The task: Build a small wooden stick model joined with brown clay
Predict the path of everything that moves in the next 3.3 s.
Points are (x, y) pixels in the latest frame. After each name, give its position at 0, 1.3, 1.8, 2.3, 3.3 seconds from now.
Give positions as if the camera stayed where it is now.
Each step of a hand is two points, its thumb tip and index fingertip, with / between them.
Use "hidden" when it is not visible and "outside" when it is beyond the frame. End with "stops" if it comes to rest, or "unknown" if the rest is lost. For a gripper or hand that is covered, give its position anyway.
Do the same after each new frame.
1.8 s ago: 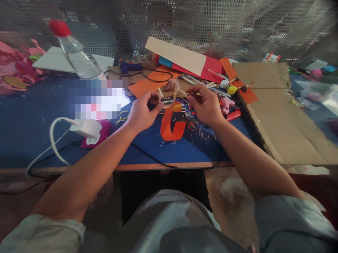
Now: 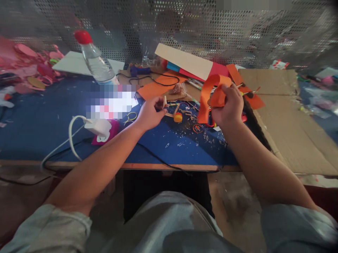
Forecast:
orange paper strip: (210, 90) (182, 110) (147, 72) (124, 61) (151, 83)
brown clay in clear plastic wrap: (178, 90) (178, 90) (186, 93) (180, 95) (160, 102)
left hand: (166, 110)/(164, 106) (178, 121)/(185, 107) (158, 107)/(138, 62) (168, 104)/(152, 67) (175, 114)/(169, 92)
right hand: (219, 87)/(221, 90) (180, 123)/(182, 124) (190, 95)/(189, 95) unknown

